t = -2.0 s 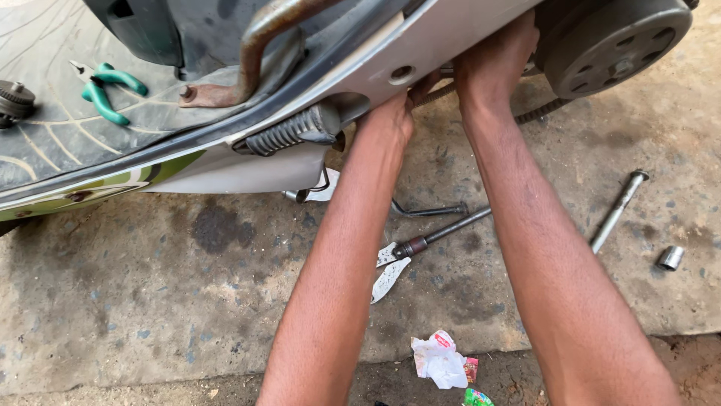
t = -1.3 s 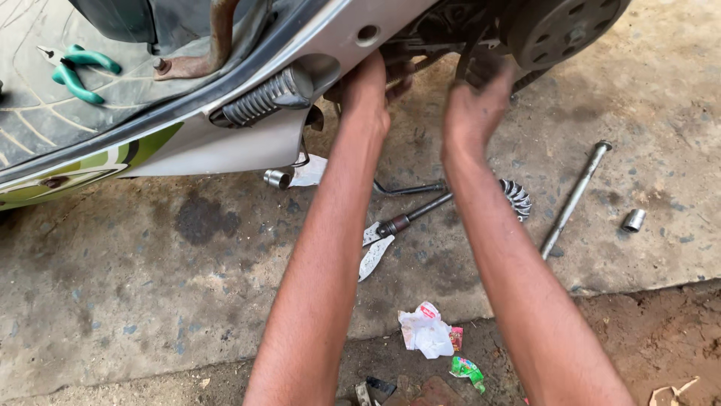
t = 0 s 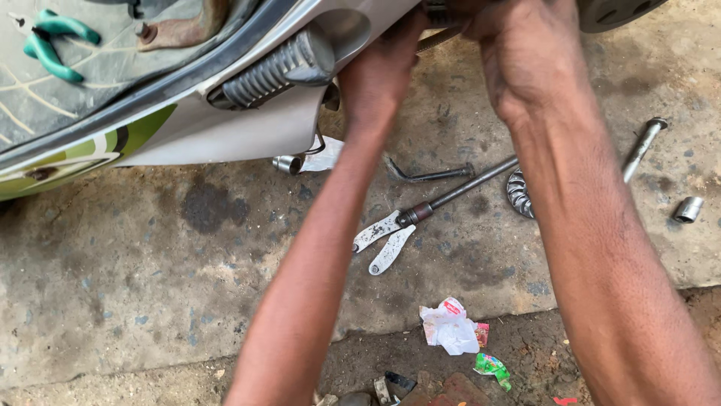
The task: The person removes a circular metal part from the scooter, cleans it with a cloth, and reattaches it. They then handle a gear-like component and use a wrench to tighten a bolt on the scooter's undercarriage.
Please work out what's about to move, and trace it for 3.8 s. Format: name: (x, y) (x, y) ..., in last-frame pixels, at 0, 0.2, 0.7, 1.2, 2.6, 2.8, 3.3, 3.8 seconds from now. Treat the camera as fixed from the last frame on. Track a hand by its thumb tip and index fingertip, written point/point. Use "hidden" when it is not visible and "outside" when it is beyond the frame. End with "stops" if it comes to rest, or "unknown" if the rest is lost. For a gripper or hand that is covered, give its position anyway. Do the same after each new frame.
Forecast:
black toothed drive belt: (439, 14) hidden hidden hidden outside outside outside (499, 4)
left hand: (423, 21)/(409, 17) (414, 13)/(395, 1) (424, 7)/outside (394, 38)/(378, 27) (354, 67)/(351, 67) (354, 76)/(351, 73) (369, 77)/(363, 66) (386, 80)/(379, 51)

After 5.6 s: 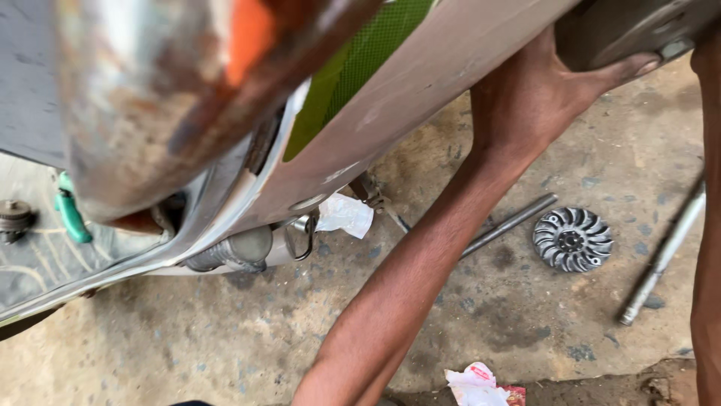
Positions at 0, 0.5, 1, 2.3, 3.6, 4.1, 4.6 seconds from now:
black toothed drive belt: hidden hidden hidden (437, 90) hidden (406, 75) hidden
left hand: (646, 77)/(582, 5) (654, 71)/outside (639, 72)/(580, 17) (620, 79)/(580, 34) (371, 89)/(359, 67) (378, 107)/(355, 106) (440, 252)/(422, 215)

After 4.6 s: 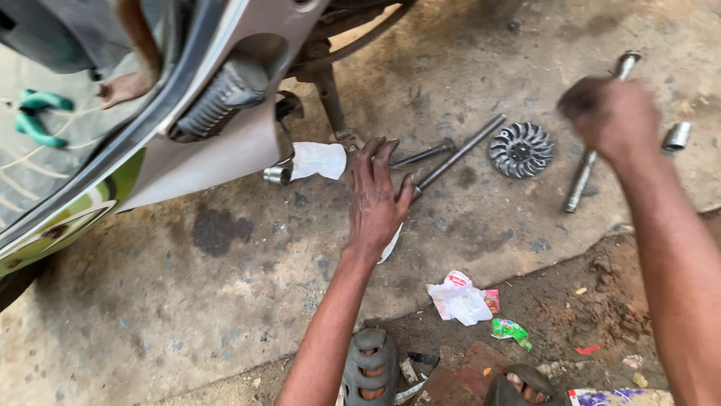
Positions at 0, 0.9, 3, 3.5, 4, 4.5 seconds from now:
finned round metal pulley plate: (520, 150) (455, 161) (353, 17) hidden hidden hidden
left hand: (411, 181)/(391, 140) (413, 145)/(452, 141) (328, 34)/(319, 32) (339, 39)/(315, 41) (349, 29)/(325, 29) (382, 156)/(350, 134)
right hand: (560, 107)/(561, 97) (456, 202)/(458, 141) unknown

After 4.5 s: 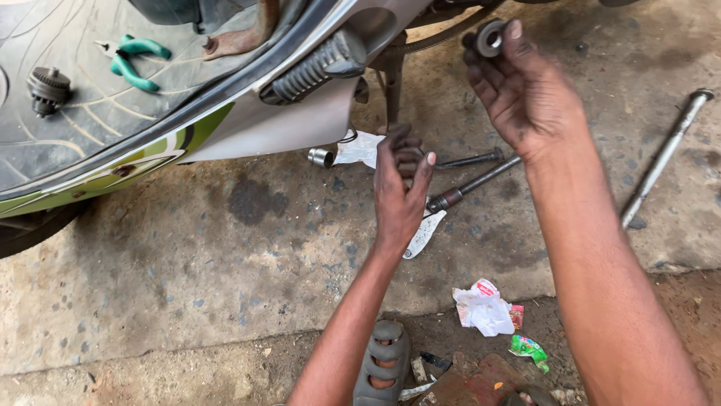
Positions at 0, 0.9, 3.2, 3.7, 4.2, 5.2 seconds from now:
left hand: (435, 155)/(405, 128) (427, 193)/(400, 166) (439, 196)/(410, 168) (440, 197)/(409, 166) (451, 196)/(425, 168) (449, 187)/(425, 161)
right hand: (513, 34)/(497, 38) (463, 0)/(461, 0) unknown

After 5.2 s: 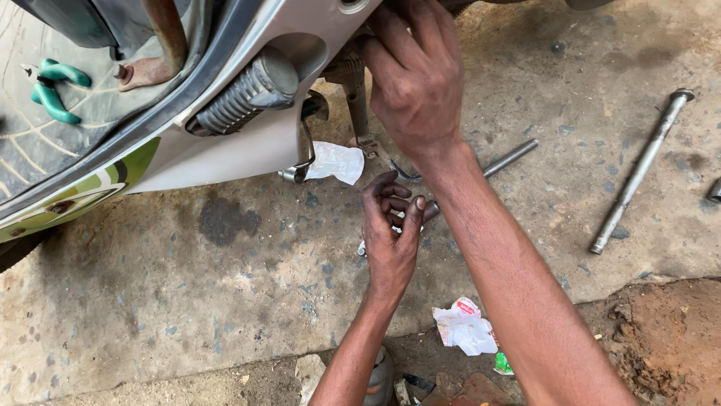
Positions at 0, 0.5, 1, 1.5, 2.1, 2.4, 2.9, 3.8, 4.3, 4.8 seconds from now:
Y-shaped pulley holder wrench: (431, 209) (431, 209) (431, 209) (431, 209) (431, 209) (423, 212) (530, 95) (418, 27) (404, 30) (418, 11)
left hand: (422, 203)/(397, 176) (418, 200)/(395, 174) (419, 198)/(396, 172) (421, 196)/(399, 171) (361, 162)/(346, 150) (368, 159)/(354, 148) (381, 149)/(385, 115) (370, 70)/(363, 62) (363, 52)/(366, 57) (366, 51)/(351, 53)
right hand: (383, 38)/(373, 38) (432, 29)/outside (429, 42)/(397, 3) (444, 37)/outside (431, 211)/(413, 193) (429, 219)/(419, 209) (535, 93)/(549, 93) (404, 57)/(416, 38) (408, 28)/(411, 14) (408, 29)/(419, 3)

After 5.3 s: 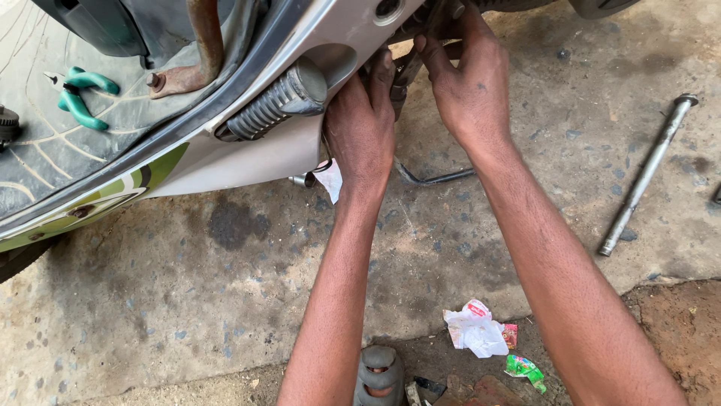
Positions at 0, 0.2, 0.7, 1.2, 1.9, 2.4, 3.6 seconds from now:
Y-shaped pulley holder wrench: (439, 20) (443, 25) (424, 25) (431, 20) (441, 14) (434, 15) (422, 48)
right hand: (423, 41)/(438, 16) (431, 42)/(449, 19) (425, 36)/(448, 7) (440, 26)/(447, 15) (447, 28)/(446, 17) (443, 27)/(439, 19) (413, 68)/(429, 41)

